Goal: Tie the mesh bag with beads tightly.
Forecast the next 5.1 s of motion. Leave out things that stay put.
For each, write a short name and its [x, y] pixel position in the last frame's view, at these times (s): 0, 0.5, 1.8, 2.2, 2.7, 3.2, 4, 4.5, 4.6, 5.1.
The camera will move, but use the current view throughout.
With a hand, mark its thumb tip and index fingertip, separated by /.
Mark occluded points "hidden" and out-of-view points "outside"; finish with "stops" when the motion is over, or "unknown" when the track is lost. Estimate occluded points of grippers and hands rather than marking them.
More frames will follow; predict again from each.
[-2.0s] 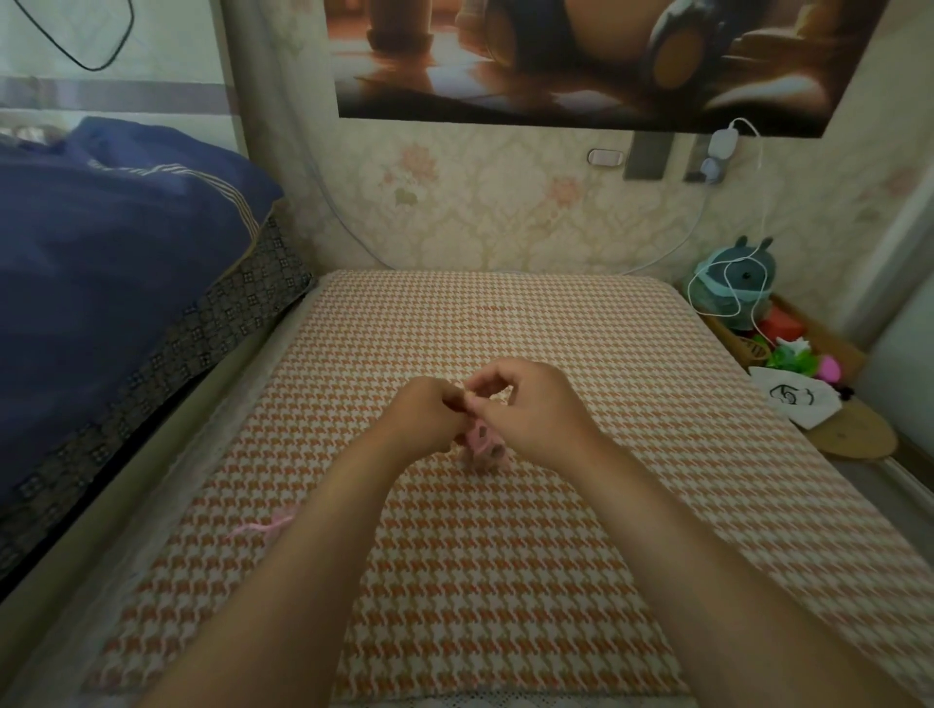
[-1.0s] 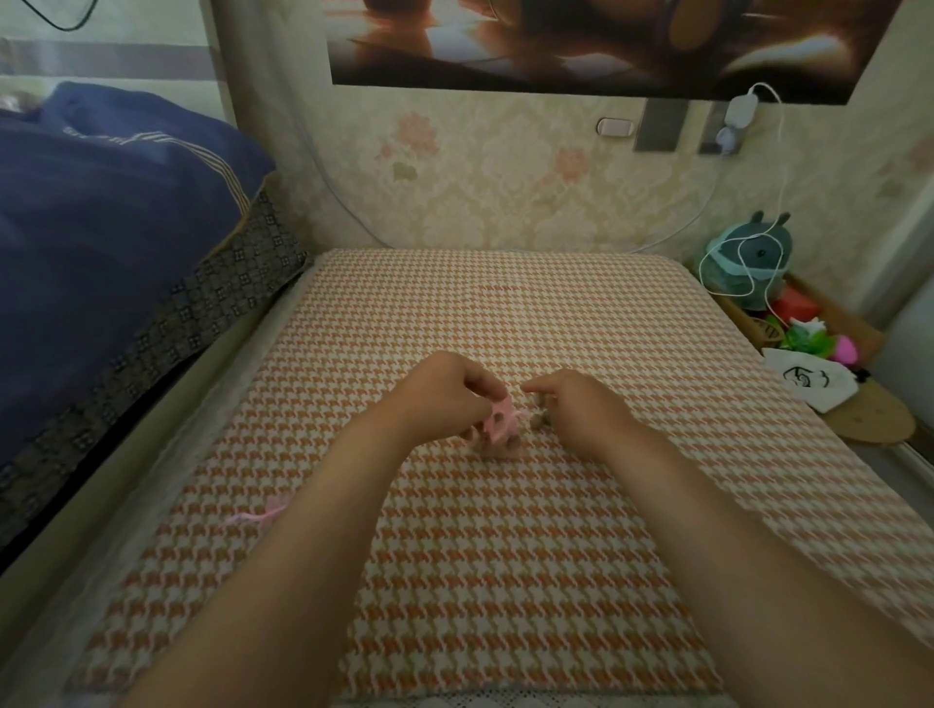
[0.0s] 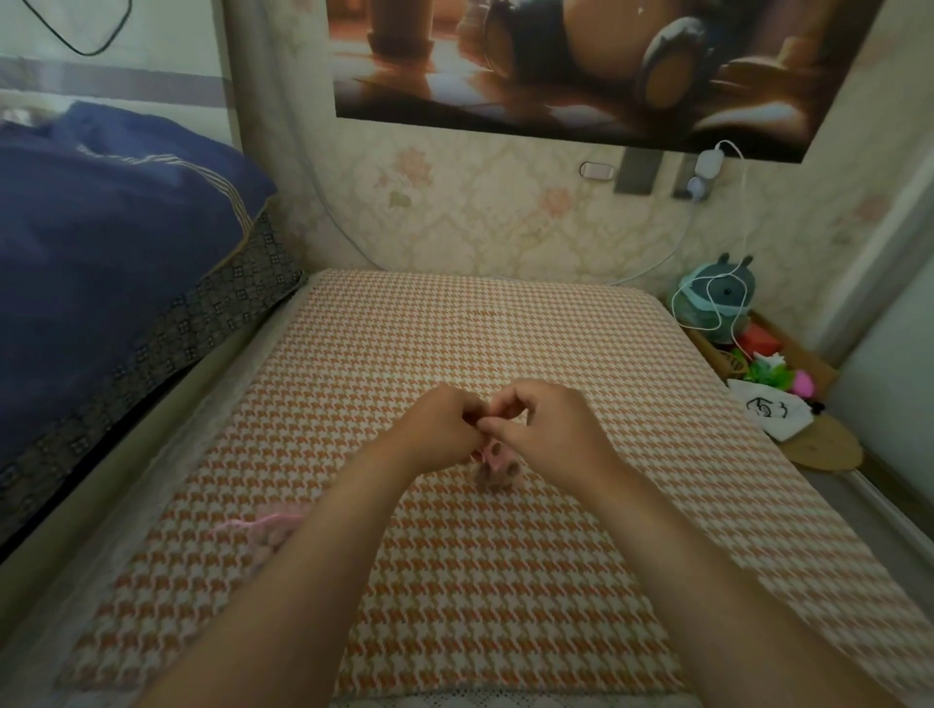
pink mesh bag of beads: [495, 464] [506, 455] [512, 453] [515, 447] [506, 456] [501, 446] [504, 449] stops
left hand: [485, 432]/[497, 439] [480, 401]/[496, 392] [528, 410]/[524, 406] [506, 424]/[517, 419] [510, 438]/[508, 408] [526, 472]/[514, 428] [514, 446]/[509, 404] [502, 405]/[498, 425] [502, 411]/[504, 415] [496, 414]/[507, 408]
right hand: [482, 419]/[491, 418] [502, 419]/[504, 434] [537, 418]/[531, 439] [534, 411]/[516, 417] [505, 443]/[497, 448] [511, 438]/[486, 435] [520, 429]/[507, 433] [549, 427]/[536, 408] [543, 434]/[529, 425] [537, 408]/[533, 403]

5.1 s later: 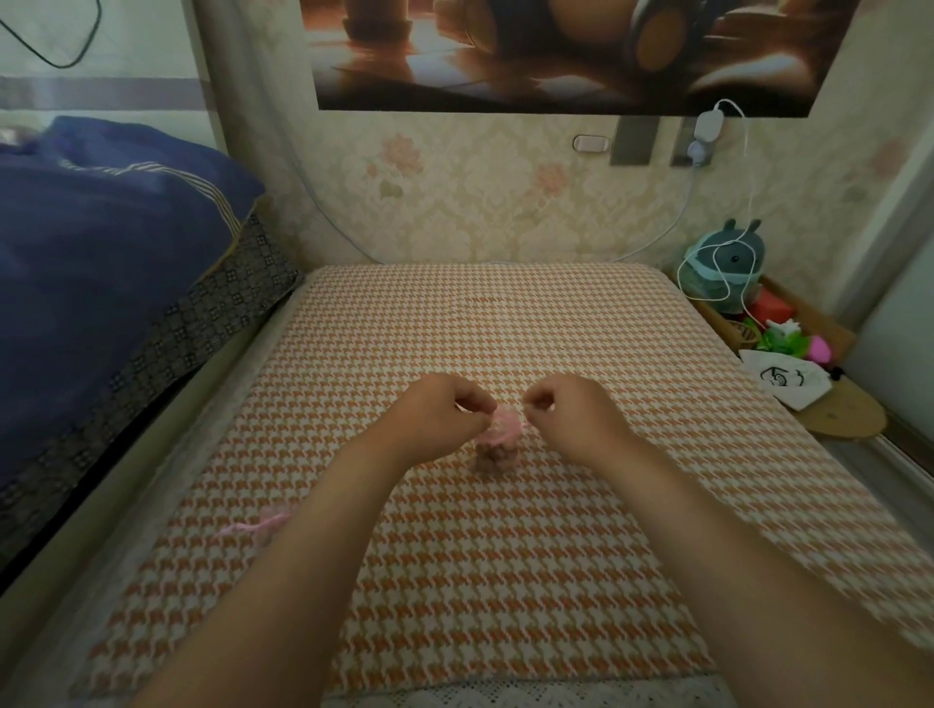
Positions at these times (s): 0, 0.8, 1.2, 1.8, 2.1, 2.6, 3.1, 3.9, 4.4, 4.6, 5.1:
pink mesh bag of beads: [499, 441] [493, 448] [494, 450] [492, 446] [472, 470] [420, 500] [418, 478] [408, 467] [409, 482] [418, 499] [434, 517]
left hand: [485, 412]/[495, 405] [476, 411]/[496, 408] [504, 431]/[500, 410] [469, 432]/[464, 437] [434, 448]/[426, 464] [366, 459]/[354, 512] [353, 428]/[357, 469] [340, 424]/[337, 457] [346, 432]/[361, 456] [364, 443]/[386, 463] [431, 462]/[443, 496]
right hand: [526, 403]/[523, 399] [489, 437]/[477, 425] [494, 424]/[484, 416] [509, 423]/[519, 444] [506, 441]/[504, 455] [472, 462]/[469, 473] [474, 437]/[463, 448] [478, 451]/[458, 456] [475, 433]/[455, 445] [474, 427]/[458, 443] [427, 444]/[426, 451]

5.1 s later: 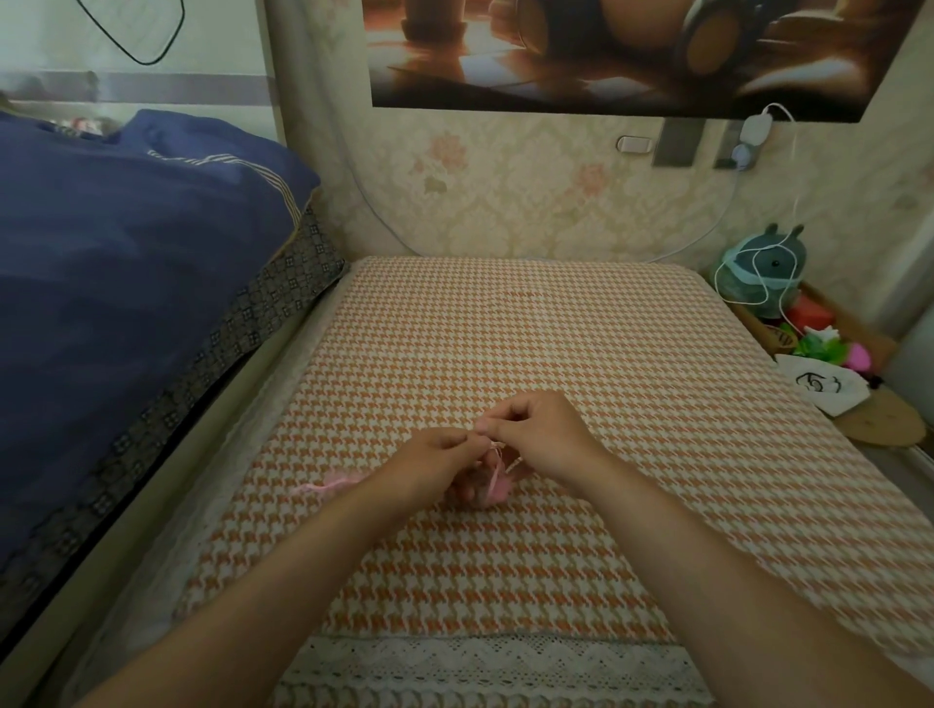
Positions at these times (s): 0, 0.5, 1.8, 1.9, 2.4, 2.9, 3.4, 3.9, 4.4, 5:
pink mesh bag of beads: [486, 488] [487, 478] [469, 456] [468, 459] [472, 477] [469, 481] [484, 481] [492, 489] [503, 490] [501, 494]
left hand: [485, 438]/[495, 469] [477, 432]/[492, 452] [464, 435]/[449, 432] [461, 440]/[452, 442] [455, 449]/[455, 436] [458, 446]/[468, 427] [471, 443]/[483, 436] [495, 451]/[488, 412] [490, 455]/[494, 434] [494, 450]/[505, 444]
right hand: [480, 422]/[479, 429] [473, 440]/[469, 440] [493, 441]/[487, 450] [489, 441]/[486, 449] [472, 449]/[468, 454] [472, 445]/[464, 446] [481, 450]/[472, 444] [490, 449]/[481, 449] [499, 449]/[500, 447] [505, 448]/[505, 473]

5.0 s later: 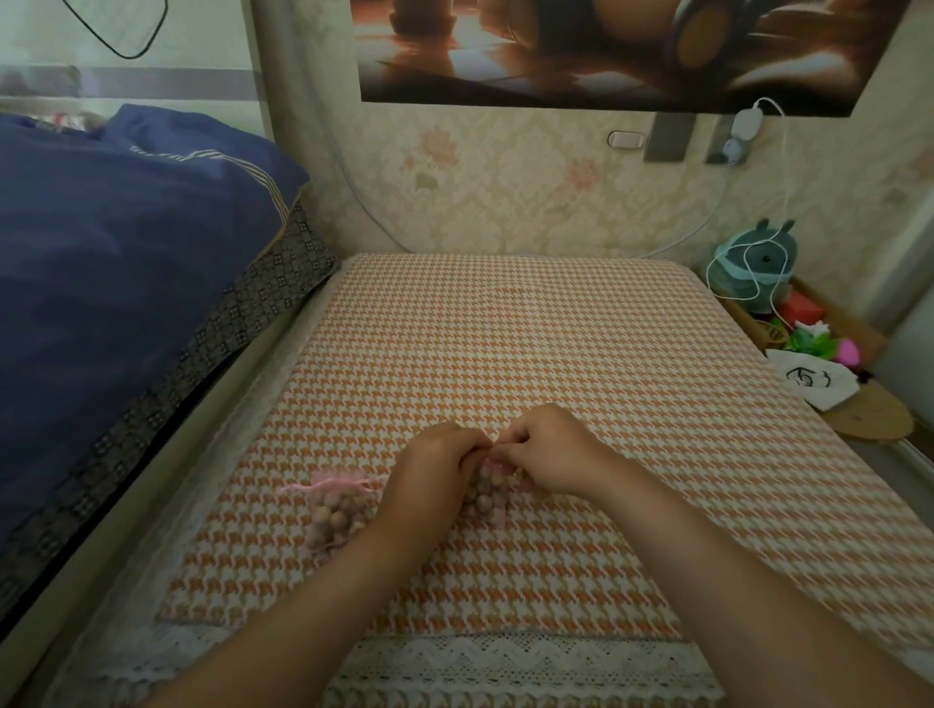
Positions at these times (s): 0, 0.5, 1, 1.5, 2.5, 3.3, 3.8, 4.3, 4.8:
pink mesh bag of beads: [489, 492] [491, 497] [487, 502] [486, 512] [488, 449] [487, 446] [509, 437] stops
left hand: [482, 448]/[493, 441] [482, 444]/[487, 465] [491, 462]/[490, 478] [468, 480]/[462, 498] [469, 455]/[468, 469] [463, 436]/[461, 444] [501, 434]/[496, 431] [348, 433]/[346, 431] [284, 495]/[293, 447]
right hand: [493, 446]/[493, 471] [492, 444]/[491, 465] [496, 457]/[491, 473] [511, 498]/[524, 512] [512, 440]/[501, 450] [509, 431]/[508, 439] [512, 418]/[520, 427] [411, 440]/[409, 452] [367, 486]/[376, 456]

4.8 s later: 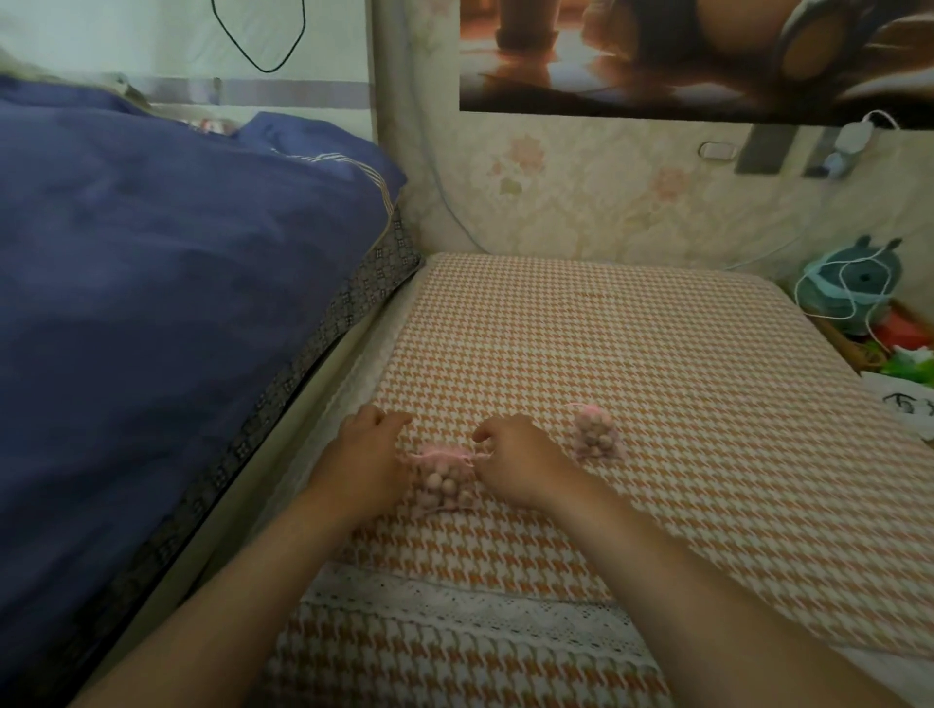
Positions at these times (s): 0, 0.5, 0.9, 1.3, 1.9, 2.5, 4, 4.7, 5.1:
pink mesh bag of beads: [442, 480] [449, 480] [468, 433] [478, 451] [475, 450] [474, 437] [491, 461] [496, 463] [497, 441]
left hand: [399, 459]/[405, 419] [428, 443]/[433, 458] [451, 416]/[449, 419] [462, 440]/[469, 423] [421, 426]/[413, 451] [419, 415]/[425, 436] [499, 423]/[500, 448] [488, 416]/[493, 432] [487, 437]/[484, 419]
right hand: [471, 460]/[475, 435] [469, 444]/[466, 455] [497, 418]/[492, 427] [531, 431]/[517, 428] [537, 430]/[538, 444] [534, 420]/[525, 427] [498, 407]/[494, 416] [484, 435]/[488, 446] [506, 421]/[499, 429]

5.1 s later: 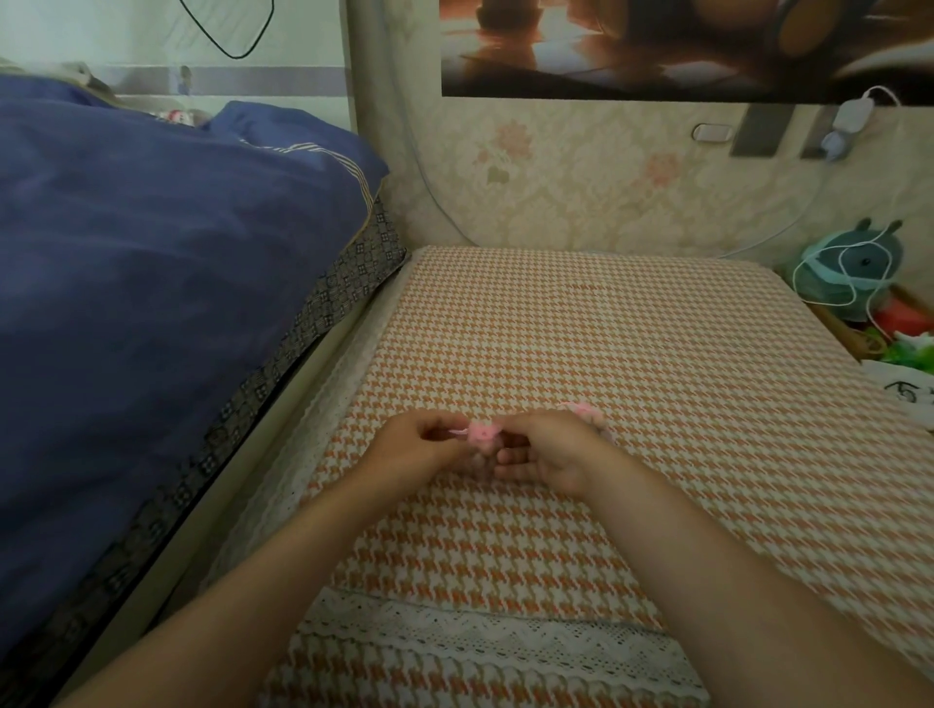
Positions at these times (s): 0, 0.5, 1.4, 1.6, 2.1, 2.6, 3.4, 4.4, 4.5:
pink mesh bag of beads: [482, 448] [482, 439] [465, 445] [468, 449] [472, 459] [471, 460] [489, 468] [477, 474] [484, 475]
left hand: [471, 444]/[468, 423] [474, 420]/[466, 440] [448, 431]/[445, 442] [457, 421]/[447, 439] [466, 427]/[475, 426] [473, 428]/[462, 396] [475, 443]/[485, 427] [467, 444]/[477, 440] [483, 450]/[480, 443]
right hand: [492, 425]/[485, 434] [509, 420]/[507, 421] [477, 437]/[473, 443] [473, 437]/[472, 442] [474, 430]/[464, 431] [477, 434]/[467, 432] [484, 438]/[483, 447] [486, 442]/[476, 449] [488, 443]/[482, 456]

